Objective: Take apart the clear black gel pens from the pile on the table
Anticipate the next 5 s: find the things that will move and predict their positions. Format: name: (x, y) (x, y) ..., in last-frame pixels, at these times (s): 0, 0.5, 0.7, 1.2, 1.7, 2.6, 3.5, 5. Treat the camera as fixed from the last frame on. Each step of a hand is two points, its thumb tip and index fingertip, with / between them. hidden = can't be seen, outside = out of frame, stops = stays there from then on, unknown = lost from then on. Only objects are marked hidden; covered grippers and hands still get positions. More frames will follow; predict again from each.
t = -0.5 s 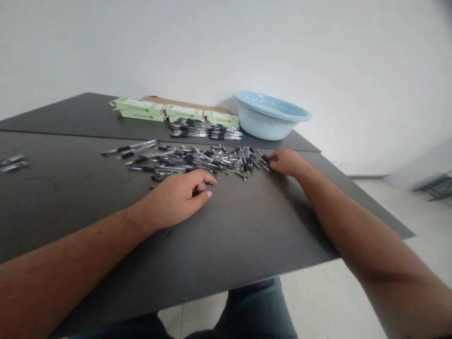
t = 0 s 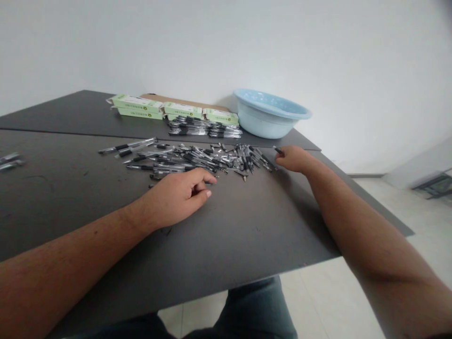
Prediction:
clear gel pen with black grip: (281, 153) (279, 157) (279, 157) (281, 155) (285, 148) (251, 175) (243, 175) (236, 174)
thin pen ink refill: hidden hidden hidden (268, 157) (269, 148) (224, 185) (193, 185) (205, 162)
left hand: (209, 192)/(213, 183) (209, 193)/(213, 184) (209, 193)/(213, 184) (209, 193)/(213, 184) (209, 193)/(213, 185) (207, 188)/(210, 186) (201, 166)/(203, 172) (192, 156)/(190, 155)
right hand: (279, 160)/(278, 161) (275, 167)/(278, 168) (275, 167)/(278, 168) (278, 165)/(278, 168) (279, 158)/(277, 160) (242, 185)/(236, 184) (233, 188)/(230, 174) (240, 180)/(235, 180)

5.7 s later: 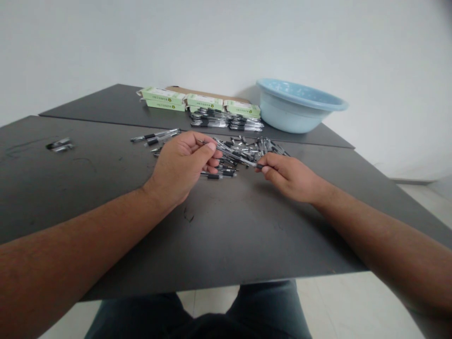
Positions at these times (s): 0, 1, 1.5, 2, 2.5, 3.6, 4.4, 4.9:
clear gel pen with black grip: (258, 167) (250, 178) (254, 180) (253, 176) (252, 177) (250, 180) (248, 180) (247, 181)
left hand: (218, 147)/(217, 147) (230, 177)/(231, 178) (232, 180)/(232, 182) (231, 179)/(231, 181) (230, 179)/(230, 181) stops
right hand: (264, 171)/(259, 172) (256, 183)/(245, 179) (259, 186)/(252, 176) (260, 181)/(254, 174) (258, 182)/(256, 178) (255, 183)/(254, 182) (255, 183)/(252, 184) (254, 183)/(255, 187)

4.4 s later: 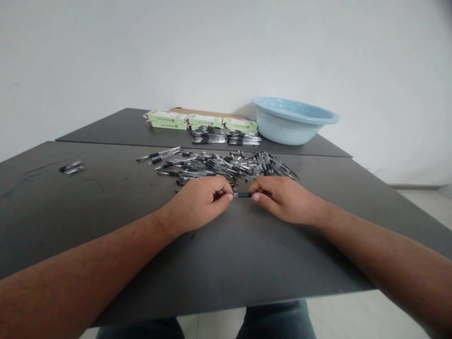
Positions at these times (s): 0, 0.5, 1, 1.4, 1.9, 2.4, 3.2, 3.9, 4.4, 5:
clear gel pen with black grip: (247, 195) (247, 196) (246, 196) (246, 196) (246, 196) (281, 159) (272, 178) (270, 180) (274, 180) (264, 175)
left hand: (229, 197)/(230, 200) (228, 197)/(230, 199) (229, 197)/(230, 200) (229, 197)/(230, 200) (229, 197)/(230, 199) (224, 188)/(227, 186) (223, 189)/(228, 188) (224, 191)/(228, 190) stops
right hand: (254, 198)/(252, 198) (254, 198)/(255, 201) (254, 199)/(254, 201) (253, 198)/(255, 202) (251, 201)/(251, 203) (279, 157)/(275, 164) (270, 185)/(265, 185) (269, 186)/(266, 185) (274, 187)/(269, 185) (263, 181)/(258, 175)

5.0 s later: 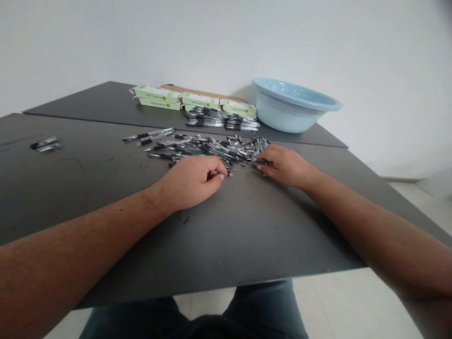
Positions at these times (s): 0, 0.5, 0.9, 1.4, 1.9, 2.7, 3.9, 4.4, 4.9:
clear gel pen with black grip: (261, 162) (248, 166) (249, 165) (256, 164) (257, 164) (246, 176) (244, 179) (247, 181) (242, 179)
small silver pen tip: hidden hidden hidden (243, 174) (240, 178) (227, 175) (230, 179) stops
left hand: (220, 178)/(224, 177) (220, 178)/(224, 177) (220, 178)/(225, 177) (227, 181)/(234, 172) (236, 182)/(236, 184) (225, 178)/(226, 176) (227, 181)/(228, 179) (229, 180)/(233, 175) (229, 180)/(228, 179)
right hand: (260, 168)/(255, 162) (250, 170)/(244, 167) (250, 171)/(248, 167) (250, 175)/(247, 171) (239, 181)/(246, 174) (254, 179)/(242, 176) (249, 184)/(242, 175) (250, 187)/(248, 181) (250, 183)/(246, 181)

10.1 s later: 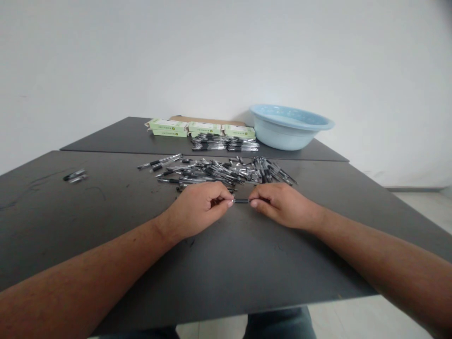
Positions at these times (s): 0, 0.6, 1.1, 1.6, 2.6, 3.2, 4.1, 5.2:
clear gel pen with black grip: (244, 201) (244, 201) (246, 201) (245, 201) (245, 202) (244, 202) (245, 203) (266, 181)
right hand: (253, 205)/(251, 205) (253, 203)/(251, 205) (253, 204)/(250, 202) (252, 204)/(250, 203) (252, 205)/(253, 210) (251, 206)/(250, 207) (254, 204)/(253, 208) (266, 187)/(269, 187)

